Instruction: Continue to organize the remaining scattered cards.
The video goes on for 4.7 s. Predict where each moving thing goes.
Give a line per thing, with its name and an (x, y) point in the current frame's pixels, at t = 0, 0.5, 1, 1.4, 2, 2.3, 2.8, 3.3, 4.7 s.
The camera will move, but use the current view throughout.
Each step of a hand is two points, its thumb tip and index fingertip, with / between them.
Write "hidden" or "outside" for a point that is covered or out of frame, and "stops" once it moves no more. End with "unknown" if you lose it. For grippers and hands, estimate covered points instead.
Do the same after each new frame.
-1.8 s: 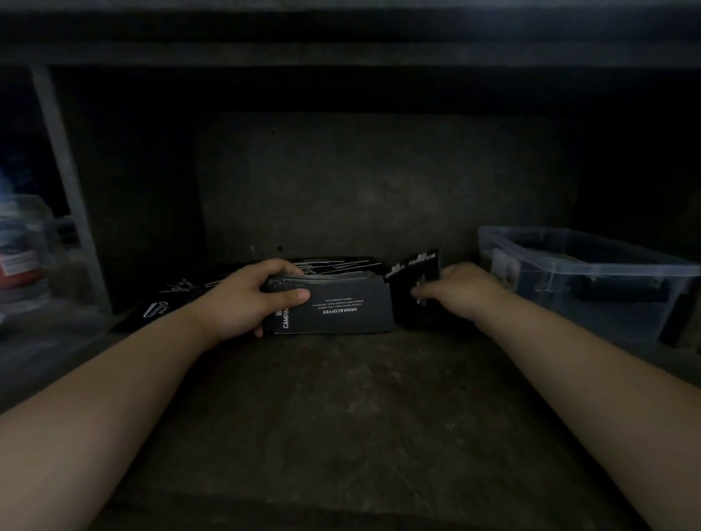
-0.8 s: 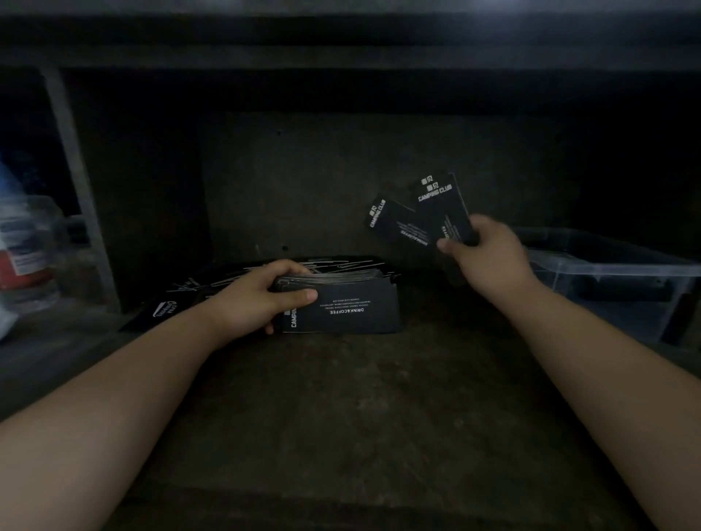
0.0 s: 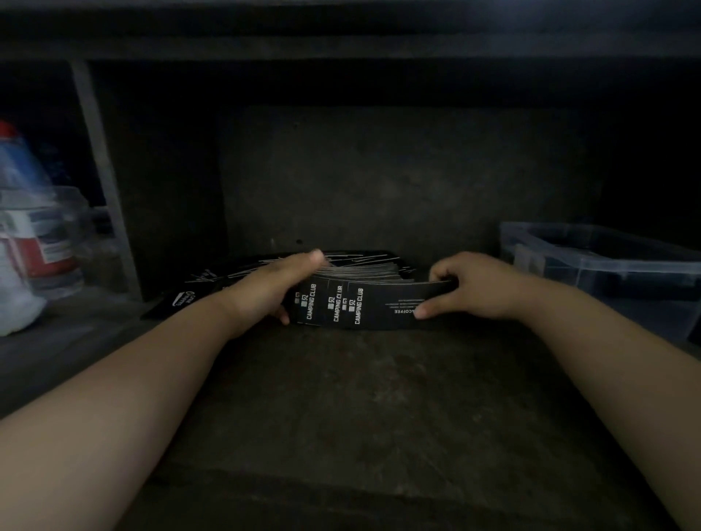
thick stack of black cards: (342, 291) (355, 299) (351, 298) (353, 297) (365, 294) stops
small bunch of black cards: hidden hidden hidden hidden hidden hidden (299, 256) (299, 265) (284, 251)
left hand: (327, 254)/(339, 267) (344, 303)/(349, 270) (250, 272)/(225, 266) (256, 291)/(241, 284) (283, 283)/(280, 275) (296, 294)/(296, 270) (275, 233)/(273, 244) (292, 286)/(291, 267) (281, 256)/(281, 248)
right hand: (412, 316)/(427, 302) (397, 328)/(390, 259) (380, 311)/(379, 260) (383, 311)/(379, 259) (392, 307)/(384, 267) stops

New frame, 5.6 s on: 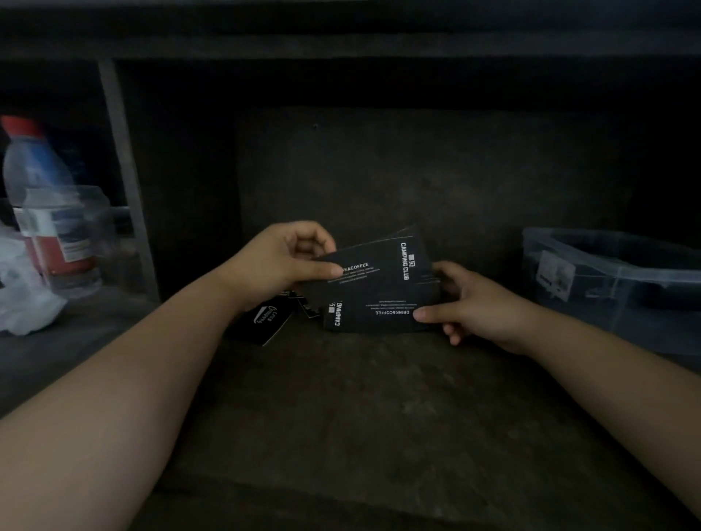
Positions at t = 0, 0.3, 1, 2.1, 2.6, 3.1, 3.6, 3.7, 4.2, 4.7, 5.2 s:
thick stack of black cards: (381, 310) (383, 302) (405, 301) (393, 305) (385, 306) (379, 304) (318, 243) (314, 252) (318, 268) (324, 257) (347, 293)
small bunch of black cards: (361, 273) (364, 302) (356, 295) (348, 290) (372, 309) hidden hidden hidden hidden hidden hidden
small bunch of black cards: hidden hidden hidden hidden hidden hidden hidden hidden (393, 273) (397, 258) (414, 228)
left hand: (341, 276)/(334, 259) (344, 293)/(345, 278) (326, 265)/(318, 251) (355, 299)/(369, 255) (359, 298)/(356, 283) (374, 307)/(370, 247) (310, 250)/(300, 237) (306, 258)/(297, 246) (311, 268)/(301, 257) (315, 257)/(308, 249) (337, 292)/(336, 270)
right hand: (413, 314)/(414, 270) (421, 285)/(413, 268) (418, 306)/(413, 270) (419, 305)/(414, 269) (422, 307)/(413, 269) (409, 321)/(406, 266) (403, 306)/(401, 271) (399, 307)/(399, 260) (400, 280)/(388, 274) (430, 238)/(423, 233) (448, 230)/(459, 229)

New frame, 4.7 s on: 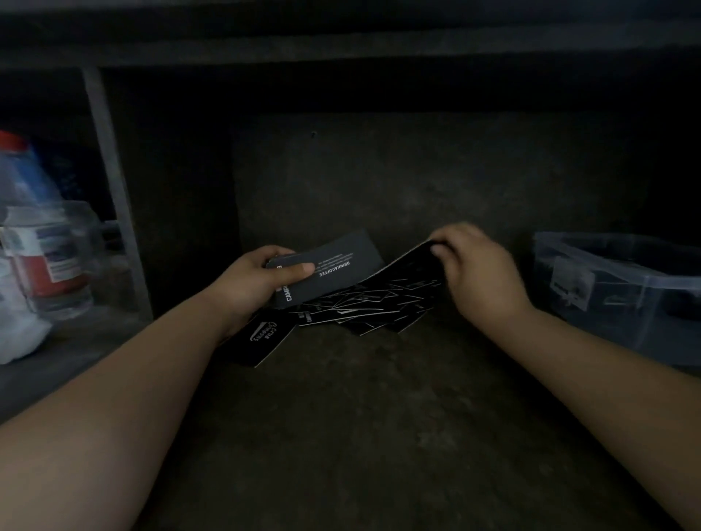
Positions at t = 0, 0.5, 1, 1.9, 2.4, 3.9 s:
thick stack of black cards: (325, 269) (351, 308) (342, 297) (339, 306) (350, 311) (346, 307)
small bunch of black cards: (403, 268) (420, 236) (381, 314) (397, 297) (452, 287) (385, 297)
left hand: (316, 271)/(308, 261) (341, 308)/(338, 283) (339, 313)/(340, 286) (340, 307)/(340, 285) (343, 309)/(339, 285) (333, 327)/(341, 287)
right hand: (437, 247)/(429, 241) (457, 238)/(469, 237) (424, 312)/(423, 299) (427, 276)/(430, 274) (431, 245)/(429, 235) (429, 278)/(431, 276)

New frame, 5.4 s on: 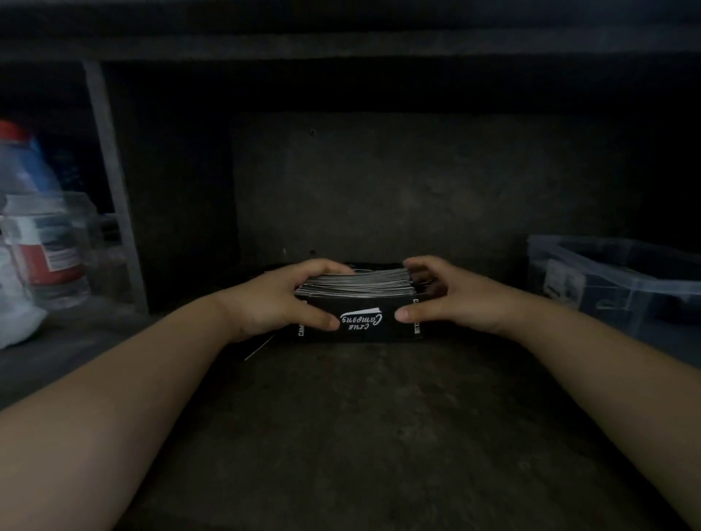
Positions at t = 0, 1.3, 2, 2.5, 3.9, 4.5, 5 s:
thick stack of black cards: (358, 308) (357, 311) (362, 311) (364, 310) (323, 268) (325, 270) (327, 272)
small bunch of black cards: hidden hidden hidden hidden hidden (397, 278) (441, 267)
left hand: (340, 326)/(357, 275) (333, 281)/(361, 278) (338, 275)/(345, 280) (347, 321)/(348, 294) (317, 270)/(305, 262) stops
right hand: (394, 319)/(396, 267) (392, 327)/(387, 261) (391, 336)/(395, 256) (414, 271)/(411, 270) (422, 284)/(416, 285) (421, 275)/(413, 273) (460, 248)/(460, 237)

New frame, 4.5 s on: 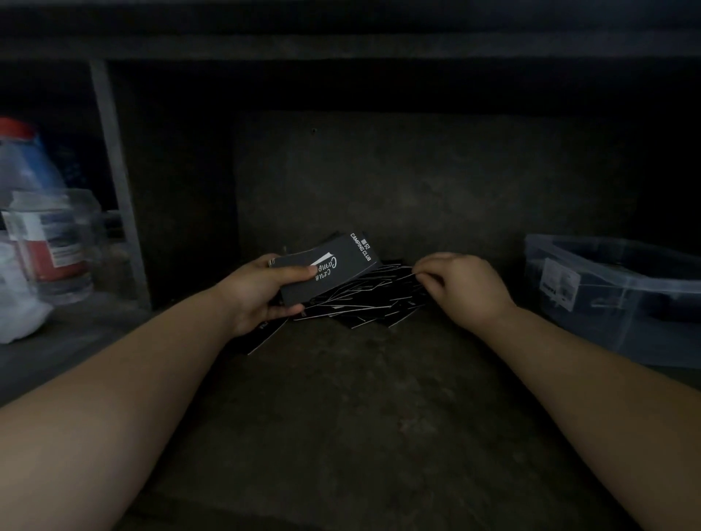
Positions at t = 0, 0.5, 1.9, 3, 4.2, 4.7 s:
thick stack of black cards: (325, 267) (327, 270) (339, 282) (372, 285) (399, 315) (414, 320)
small bunch of black cards: (396, 276) (440, 265) (382, 305) hidden hidden hidden
left hand: (319, 268)/(307, 260) (319, 270)/(309, 262) (330, 314)/(328, 271) (355, 303)/(355, 272) (386, 333)/(383, 283) (380, 335)/(389, 285)
right hand: (420, 273)/(412, 271) (458, 247)/(459, 236) (395, 315)/(393, 299) (406, 305)/(397, 271) (438, 360)/(420, 312) (450, 349)/(450, 301)

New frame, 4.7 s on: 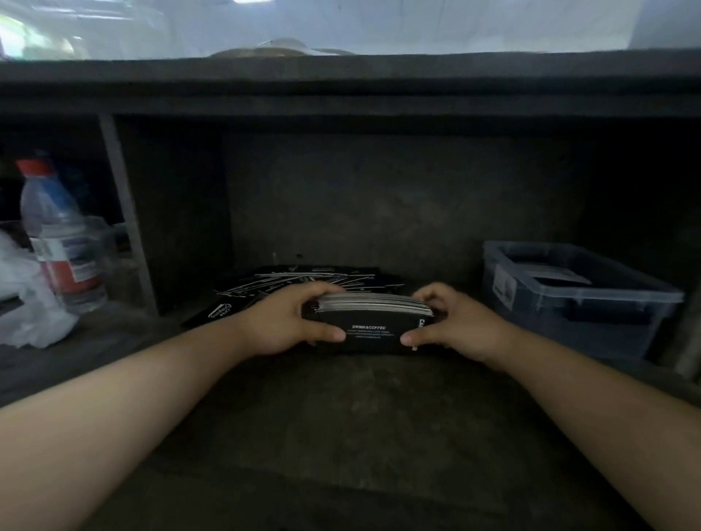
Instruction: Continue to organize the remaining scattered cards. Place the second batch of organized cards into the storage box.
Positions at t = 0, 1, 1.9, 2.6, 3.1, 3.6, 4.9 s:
thick stack of black cards: (372, 323) (567, 283) (543, 267) (540, 231) (536, 226) (534, 221) (572, 239)
stack of black cards with script logo: hidden hidden (560, 311) (542, 294) (541, 291) (545, 288) (567, 291)
left hand: (343, 336)/(353, 294) (539, 287)/(540, 266) (518, 269)/(530, 249) (513, 234)/(507, 217) (510, 230)/(504, 214) (510, 228)/(502, 216) (539, 242)/(537, 225)
right hand: (399, 346)/(405, 306) (615, 301)/(608, 268) (587, 305)/(589, 303) (558, 304)/(566, 303) (550, 287)/(555, 293) (565, 280)/(559, 272) (584, 234)/(593, 159)

